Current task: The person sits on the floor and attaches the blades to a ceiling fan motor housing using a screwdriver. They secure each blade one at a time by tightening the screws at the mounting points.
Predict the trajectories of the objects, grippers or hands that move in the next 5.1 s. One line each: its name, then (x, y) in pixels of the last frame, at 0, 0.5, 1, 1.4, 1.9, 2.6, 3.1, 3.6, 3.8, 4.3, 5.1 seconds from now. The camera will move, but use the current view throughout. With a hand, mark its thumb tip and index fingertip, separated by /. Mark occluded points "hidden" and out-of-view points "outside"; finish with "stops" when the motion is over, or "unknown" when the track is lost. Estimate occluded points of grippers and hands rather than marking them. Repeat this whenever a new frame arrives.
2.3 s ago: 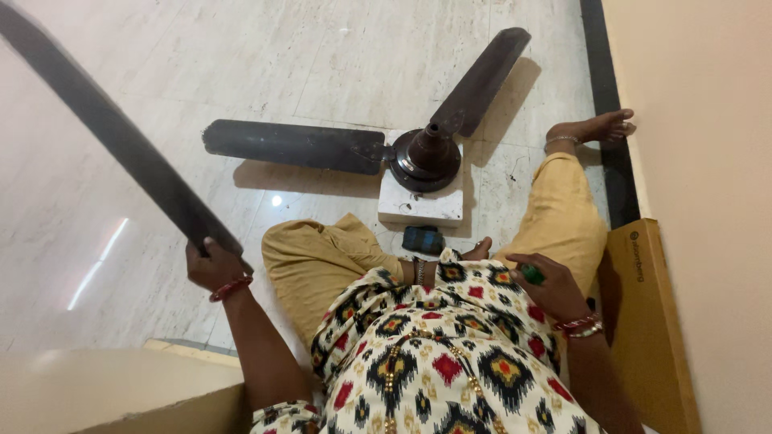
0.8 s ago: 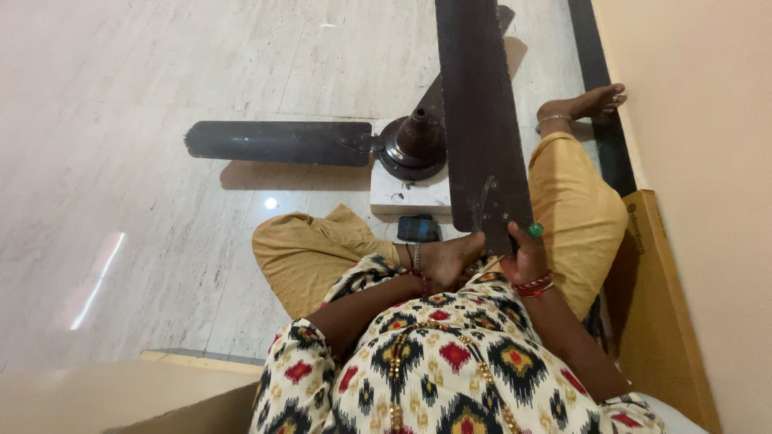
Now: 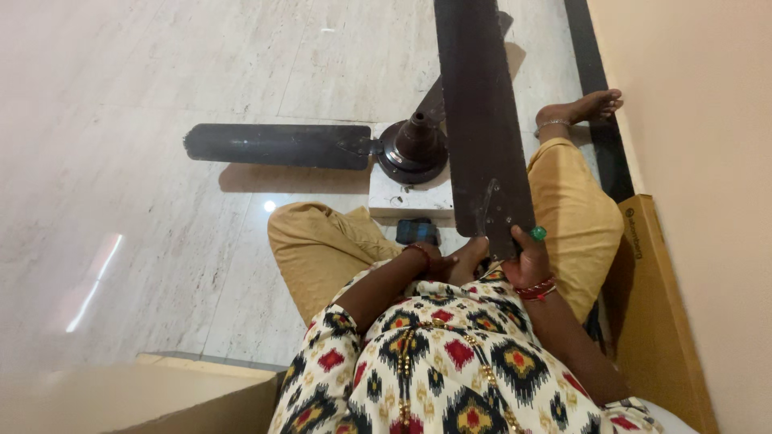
dark brown single fan blade: (480, 118) (478, 114) (476, 116) (463, 115) (449, 117) (448, 118) (456, 115) (461, 113) (462, 112) (455, 97) (419, 90)
green-handled screwdriver: (537, 235) (535, 236) (532, 238) (524, 233) (511, 236) (510, 236) (514, 234) (519, 231) (521, 227) (518, 206) (494, 187)
left hand: (452, 263)/(434, 263) (446, 267)/(418, 273) (434, 257)/(420, 258) (439, 279)/(429, 277) (435, 294)/(436, 290) (424, 277)/(420, 270) (436, 285)/(427, 274) (424, 276)/(414, 273) (421, 269)/(415, 263) (434, 273)/(428, 270) (424, 262)/(422, 258)
right hand: (513, 229)/(507, 212) (515, 228)/(510, 209) (511, 231)/(506, 213) (503, 229)/(498, 211) (490, 230)/(484, 217) (490, 231)/(485, 218) (494, 228)/(490, 213) (500, 224)/(495, 210) (502, 222)/(497, 208) (499, 198)/(493, 186) (477, 183)/(470, 178)

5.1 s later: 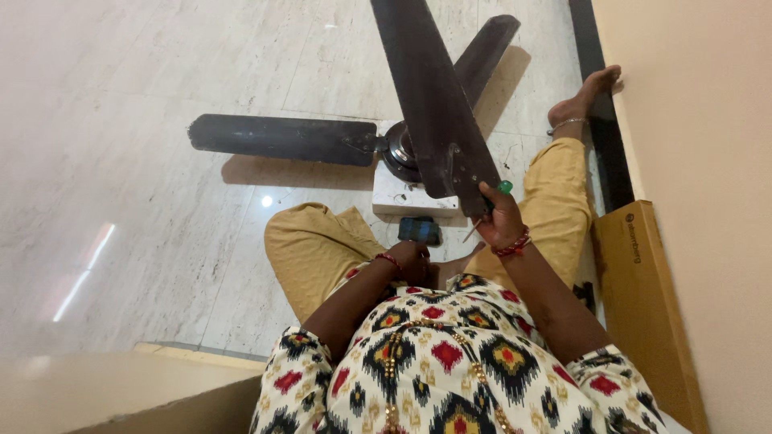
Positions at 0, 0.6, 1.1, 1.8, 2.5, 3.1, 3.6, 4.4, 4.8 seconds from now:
dark brown single fan blade: (428, 90) (384, 81) (372, 76) (328, 124) (295, 128) (232, 121) (215, 126) (237, 163) (263, 157)
fan motor with two blades: (404, 151) (404, 151) (404, 151) (404, 151) (404, 151) (402, 156) (379, 128) (369, 94) (369, 102)
white square box: (407, 189) (407, 189) (407, 189) (407, 189) (407, 189) (394, 186) (370, 150) (343, 64) (343, 64)
green-handled screwdriver: (501, 190) (476, 174) (461, 168) (429, 203) (462, 180) (439, 214) (388, 195) (392, 130) (382, 124)
left hand: (426, 263)/(424, 259) (415, 240)/(411, 244) (401, 217)/(400, 227) (321, 151)/(330, 148) (307, 161)/(304, 149) (269, 159)/(265, 146) (266, 161)/(253, 149) (255, 171)/(256, 163) (262, 169)/(260, 162)
right hand: (483, 186)/(477, 181) (457, 171)/(447, 164) (443, 169)/(438, 160) (413, 204)/(413, 212) (448, 179)/(451, 179) (428, 217)/(431, 207) (377, 197)/(375, 199) (389, 130)/(376, 110) (391, 127)/(373, 118)

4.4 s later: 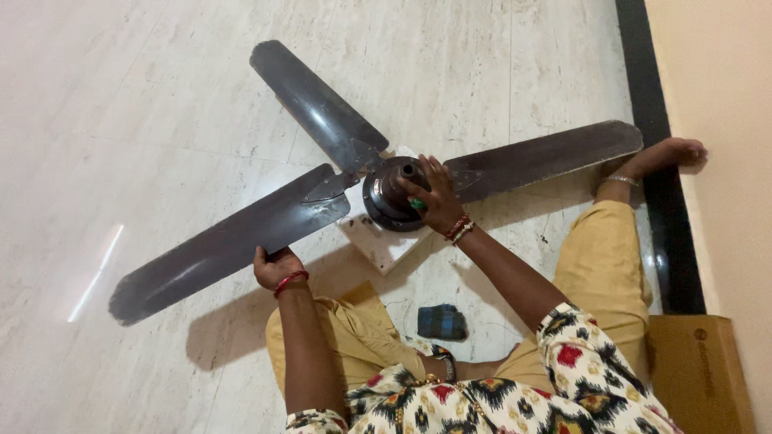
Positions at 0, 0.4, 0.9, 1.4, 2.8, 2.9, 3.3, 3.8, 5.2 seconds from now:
dark brown single fan blade: (235, 241) (265, 232) (291, 217) (303, 221) (300, 245) (335, 241) (380, 253) (319, 223) (274, 286)
fan motor with two blades: (399, 193) (397, 195) (392, 196) (415, 188) stops
green-handled screwdriver: (417, 204) (403, 187) (399, 194) (471, 225) (462, 242) (464, 247) (480, 261) (435, 250) (453, 240)
left hand: (256, 248)/(257, 237) (265, 248)/(262, 237) (295, 221)/(300, 217) (305, 228)/(310, 219) (341, 234)/(343, 227) (356, 245)/(361, 240) (409, 260)/(425, 267) (406, 267)/(391, 236) (342, 232)/(326, 206)
right hand: (413, 200)/(400, 183) (413, 189)/(393, 180) (411, 193)/(386, 179) (460, 219)/(460, 215) (458, 217)/(454, 205) (468, 222)/(457, 205) (479, 237)/(479, 234) (436, 222)/(434, 221) (443, 238)/(445, 228)

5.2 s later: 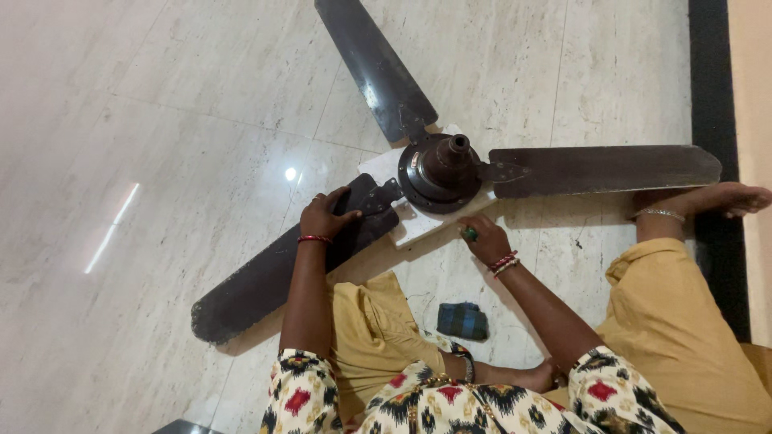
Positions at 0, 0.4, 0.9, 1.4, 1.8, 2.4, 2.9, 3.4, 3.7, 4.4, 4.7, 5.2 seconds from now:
dark brown single fan blade: (289, 265) (290, 265) (272, 285) (276, 291) (280, 287) (280, 280) stops
green-handled screwdriver: (469, 234) (453, 191) (475, 226) (499, 223) (535, 220) (571, 191) (490, 254) (486, 220) (466, 199) (463, 199) (455, 202) (470, 222)
left hand: (359, 217)/(345, 189) (356, 212)/(339, 188) (332, 216)/(313, 194) (324, 225)/(306, 204) (352, 211)/(335, 190) (390, 216)/(376, 199) (409, 257)/(409, 248) (406, 219)/(386, 180) (390, 206)/(364, 161) (395, 203)/(379, 167) (396, 207)/(387, 169) (364, 228)/(339, 194)
right hand: (459, 231)/(462, 221) (443, 191)/(441, 177) (463, 225)/(465, 224) (483, 216)/(482, 212) (542, 192)/(538, 193) (559, 197)/(565, 192) (491, 264)/(487, 252) (475, 242)/(473, 201) (458, 218)/(466, 166) (451, 226)/(471, 166) (438, 226)/(468, 172) (458, 230)/(467, 204)

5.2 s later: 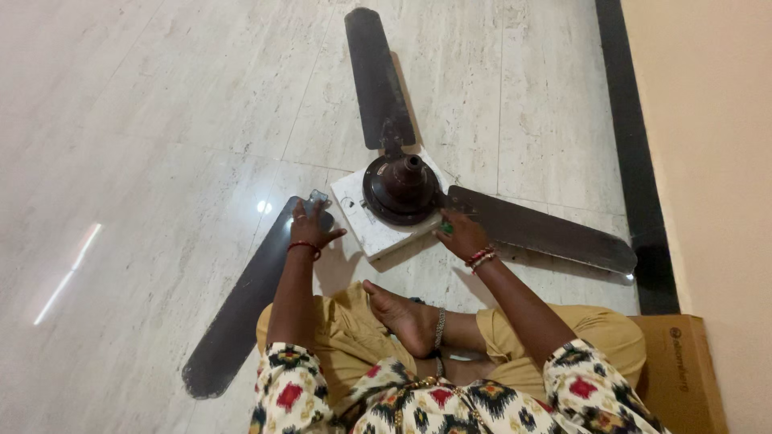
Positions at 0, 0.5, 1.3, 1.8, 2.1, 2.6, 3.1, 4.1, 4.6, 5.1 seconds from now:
green-handled screwdriver: (445, 227) (448, 237) (497, 245) (507, 238) (505, 242) (500, 244) (471, 255) (479, 255) (456, 275) (436, 293)
left hand: (344, 234)/(320, 202) (342, 214)/(325, 202) (379, 223)/(370, 199) (376, 228)/(376, 204) (378, 228)/(374, 203) (395, 243)/(391, 221) (412, 293)/(405, 287) (434, 326)/(429, 305) (486, 338)/(489, 304) (326, 212)/(308, 202)
right hand: (434, 234)/(442, 210) (435, 241)/(432, 238) (503, 218)/(502, 218) (509, 214)/(512, 214) (506, 218)/(504, 222) (481, 237)/(485, 250) (458, 262)/(465, 258) (476, 265)/(478, 253) (420, 323)/(417, 315) (437, 306)/(437, 296)

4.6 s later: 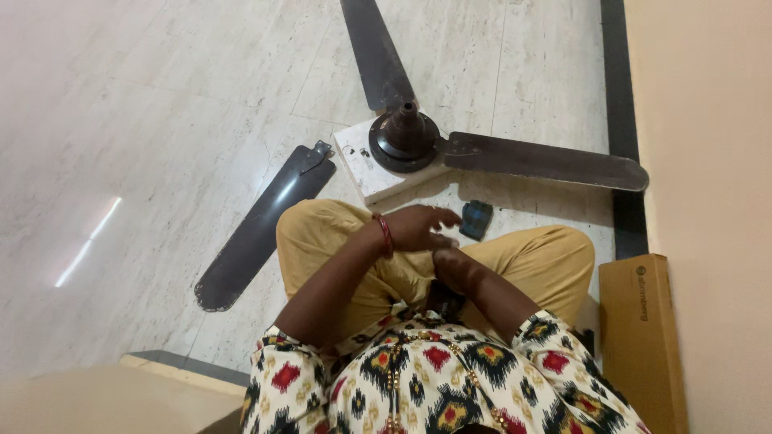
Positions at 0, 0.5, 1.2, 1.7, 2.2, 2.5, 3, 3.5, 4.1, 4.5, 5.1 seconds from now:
dark brown single fan blade: (264, 225) (258, 239) (259, 236) (260, 239) (264, 214) (263, 214) (277, 212) (278, 207) (271, 211) (285, 205) (279, 241)
green-handled screwdriver: (444, 227) (425, 246) (415, 232) (409, 235) (410, 233) (412, 235) (365, 200) (351, 189) hidden hidden (377, 202)
left hand: (454, 244)/(459, 221) (325, 170)/(309, 163) (331, 193)/(299, 157) (327, 195)/(306, 157) (334, 194)/(321, 144) (335, 194)/(323, 142) (338, 183)/(319, 132) (341, 183)/(326, 134) (335, 185)/(321, 134) (351, 186)/(338, 134) (337, 193)/(311, 158)
right hand: (408, 264)/(406, 259) (426, 256)/(427, 249) (410, 242)/(412, 234) (403, 244)/(407, 239) (405, 243)/(408, 237) (407, 243)/(411, 237) (368, 202)/(365, 191) (357, 187)/(361, 175) (353, 178)/(354, 179) (360, 178)/(356, 171) (383, 204)/(381, 202)

